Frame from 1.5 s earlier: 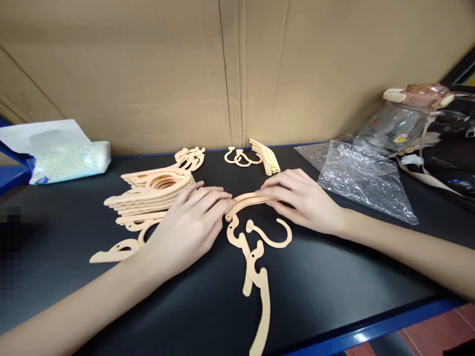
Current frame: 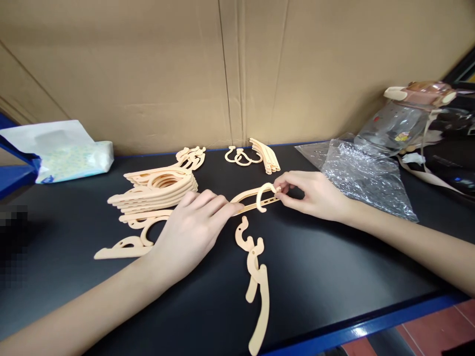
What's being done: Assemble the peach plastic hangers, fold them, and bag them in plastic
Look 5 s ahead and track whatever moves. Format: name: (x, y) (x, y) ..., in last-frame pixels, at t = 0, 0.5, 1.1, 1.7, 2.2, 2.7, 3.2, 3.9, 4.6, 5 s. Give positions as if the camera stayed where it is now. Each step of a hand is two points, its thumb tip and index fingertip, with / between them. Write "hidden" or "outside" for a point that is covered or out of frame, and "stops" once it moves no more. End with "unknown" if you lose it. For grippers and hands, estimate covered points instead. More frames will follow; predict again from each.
peach plastic hanger hook: (263, 191) (254, 182) (258, 173) (252, 183) (265, 188) (267, 197) (264, 198) (264, 201) (266, 199) (264, 195)
curved grooved peach hanger arm: (254, 207) (259, 215) (228, 276) (224, 247) (241, 242) (247, 242) (254, 244) (256, 243) (258, 243) (247, 246)
left hand: (226, 211)/(240, 209) (235, 208)/(234, 215) (237, 207)/(247, 205) (240, 213)/(247, 220) (256, 236)/(248, 256) (256, 246)/(260, 250) (258, 249)/(256, 259) (261, 248)/(262, 256) (261, 249)/(264, 254) (259, 245)/(262, 235)
right hand: (279, 194)/(277, 193) (272, 198)/(275, 198) (278, 184)/(271, 186) (268, 211)/(257, 207) (269, 228)/(260, 213) (271, 234)/(266, 230) (271, 231)/(265, 223) (269, 227)/(262, 220) (269, 230)/(266, 223) (265, 230)/(261, 222)

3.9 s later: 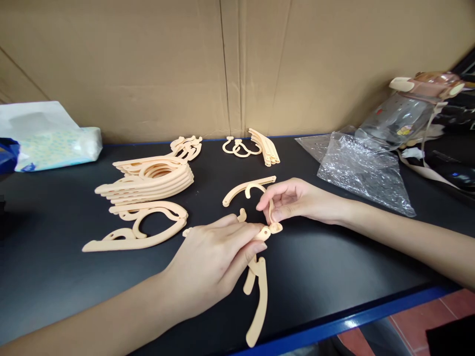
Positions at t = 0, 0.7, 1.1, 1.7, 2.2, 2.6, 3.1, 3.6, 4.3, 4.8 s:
peach plastic hanger hook: (263, 193) (266, 191) (263, 187) (255, 180) (221, 163) (222, 175) (228, 180) (234, 182) (237, 182) (234, 179)
curved grooved peach hanger arm: (254, 235) (256, 236) (245, 239) (233, 235) (205, 237) (207, 246) (209, 250) (210, 251) (210, 256) (207, 257)
curved grooved peach hanger arm: (246, 185) (246, 185) (246, 185) (246, 185) (252, 192) (268, 193) (270, 212) (270, 217) (270, 220) (268, 216)
left hand: (260, 241)/(260, 248) (259, 242)/(262, 247) (257, 238)/(260, 228) (251, 226)/(252, 216) (230, 187)/(237, 199) (240, 198)/(239, 207) (242, 202)/(246, 209) (249, 207)/(250, 217) (254, 212)/(247, 227) (251, 208)/(246, 223)
right hand: (268, 220)/(261, 212) (268, 223)/(265, 216) (264, 223)/(259, 215) (268, 204)/(251, 176) (268, 192)/(260, 191) (269, 197)/(278, 195) (268, 218)/(294, 210) (269, 223)/(296, 212) (271, 225)/(297, 213) (267, 219)/(299, 210)

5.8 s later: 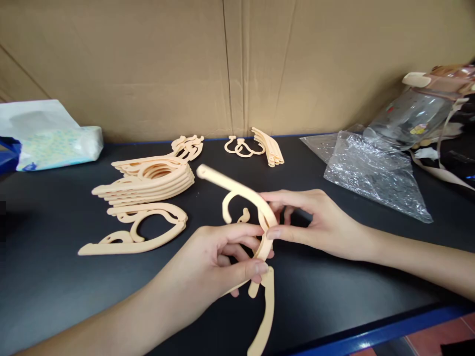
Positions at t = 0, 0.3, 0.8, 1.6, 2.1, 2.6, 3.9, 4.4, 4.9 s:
peach plastic hanger hook: (228, 202) (242, 191) (251, 188) (257, 184) (257, 182) (265, 190) (263, 200) (257, 191) (257, 188)
curved grooved peach hanger arm: (258, 259) (265, 241) (253, 205) (258, 196) (257, 199) (266, 203) (282, 238) (277, 233) (269, 224)
curved grooved peach hanger arm: (237, 187) (245, 180) (262, 180) (259, 181) (254, 181) (262, 189) (255, 196) (258, 175) (258, 171)
notched peach hanger extension: (255, 283) (255, 283) (255, 283) (251, 250) (229, 249) (235, 251) (228, 243) (232, 241) (238, 230)
left hand: (275, 266)/(279, 239) (266, 253)/(264, 219) (249, 223)/(243, 192) (245, 232)/(241, 229) (243, 236)/(250, 227) (251, 218)/(238, 239) (228, 232)/(242, 211) (240, 235)/(233, 247) (237, 230)/(227, 250)
right hand: (266, 230)/(247, 197) (272, 194)/(257, 181) (272, 196)/(262, 178) (273, 200)/(265, 177) (274, 199)/(269, 201) (273, 211)/(283, 204) (284, 249)/(272, 246) (280, 246)/(268, 237) (275, 231)/(264, 227)

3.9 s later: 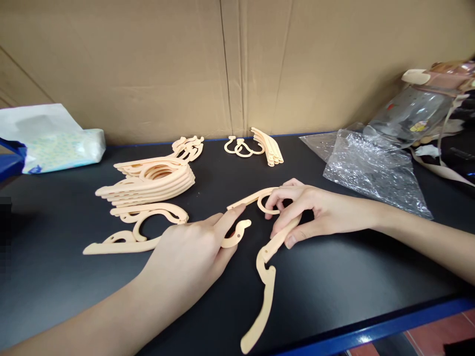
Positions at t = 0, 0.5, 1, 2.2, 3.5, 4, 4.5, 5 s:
peach plastic hanger hook: (262, 199) (256, 190) (256, 187) (260, 175) (266, 174) stops
curved grooved peach hanger arm: (281, 236) (276, 232) (269, 223) (267, 221) (267, 225) stops
curved grooved peach hanger arm: (255, 196) (257, 175) (257, 171) (265, 168) (273, 169) stops
notched peach hanger extension: (229, 241) (232, 240) (238, 229) (236, 238) (244, 237) (244, 239) hidden hidden
left hand: (228, 231)/(243, 210) (240, 233)/(234, 246) (237, 228)/(228, 248) (252, 238)/(232, 250) (249, 237)/(239, 250) (246, 241)/(242, 242) (243, 240)/(244, 235) (240, 243)/(248, 227)
right hand: (283, 247)/(271, 244) (280, 244)/(268, 236) (274, 229)/(264, 225) (272, 228)/(262, 226) (272, 231)/(260, 231) stops

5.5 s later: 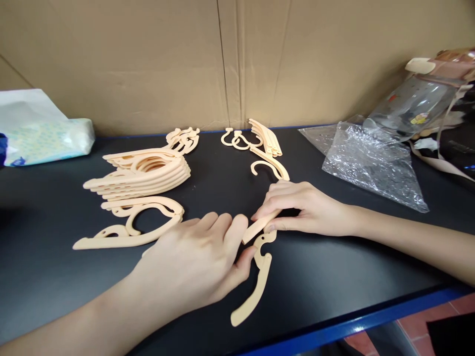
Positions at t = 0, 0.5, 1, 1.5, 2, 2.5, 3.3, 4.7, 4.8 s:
peach plastic hanger hook: (262, 163) (256, 163) (256, 164) (254, 164) (249, 170) (258, 195) (257, 197) (234, 186) (235, 187)
curved grooved peach hanger arm: (263, 222) (271, 219) (262, 218) (256, 217) (252, 208) (247, 221) (228, 184) (217, 175) (217, 175)
curved grooved peach hanger arm: (272, 160) (260, 158) (259, 158) (257, 160) (255, 166) (270, 201) (257, 217) (246, 221) (246, 225)
notched peach hanger extension: hidden (236, 207) (241, 204) (239, 207) (241, 200) (243, 194) (246, 176) (230, 171) (231, 171)
left hand: (240, 240)/(236, 243) (236, 240)/(258, 235) (248, 233)/(252, 223) (245, 229)/(246, 204) (217, 222)/(253, 209) (229, 213)/(240, 204) (246, 226)/(247, 202) (239, 218)/(221, 217) (241, 218)/(222, 214)
right hand: (266, 231)/(255, 225) (275, 231)/(259, 206) (272, 200)/(264, 196) (270, 183)/(265, 185) (277, 176)/(263, 183) (271, 191)/(259, 189) (264, 218)/(266, 210) (295, 199)/(292, 218) (294, 199)/(289, 205)

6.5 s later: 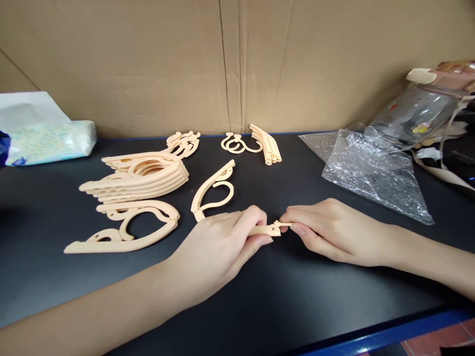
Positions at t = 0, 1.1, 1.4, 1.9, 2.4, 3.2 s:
peach plastic hanger hook: (230, 192) (236, 189) (236, 189) (236, 190) (236, 177) (236, 181)
curved grooved peach hanger arm: (208, 183) (209, 181) (208, 181) (208, 181) (208, 175) (215, 173)
curved grooved peach hanger arm: (257, 230) (264, 236) (264, 237) (264, 239) (255, 234) (260, 235)
notched peach hanger extension: (223, 175) (222, 172) (222, 172) (221, 173) (217, 166) (224, 168)
notched peach hanger extension: (289, 224) (288, 240) (289, 242) (289, 244) (302, 244) (262, 223)
left hand: (266, 232)/(260, 238) (268, 237)/(256, 251) (269, 238)/(257, 251) (273, 240)/(258, 253) (262, 221)/(259, 215) (245, 199)/(245, 192)
right hand: (292, 228)/(291, 239) (287, 255)/(294, 240) (288, 258)/(295, 241) (285, 258)/(297, 242) (290, 250)/(294, 245) (293, 231)/(279, 233)

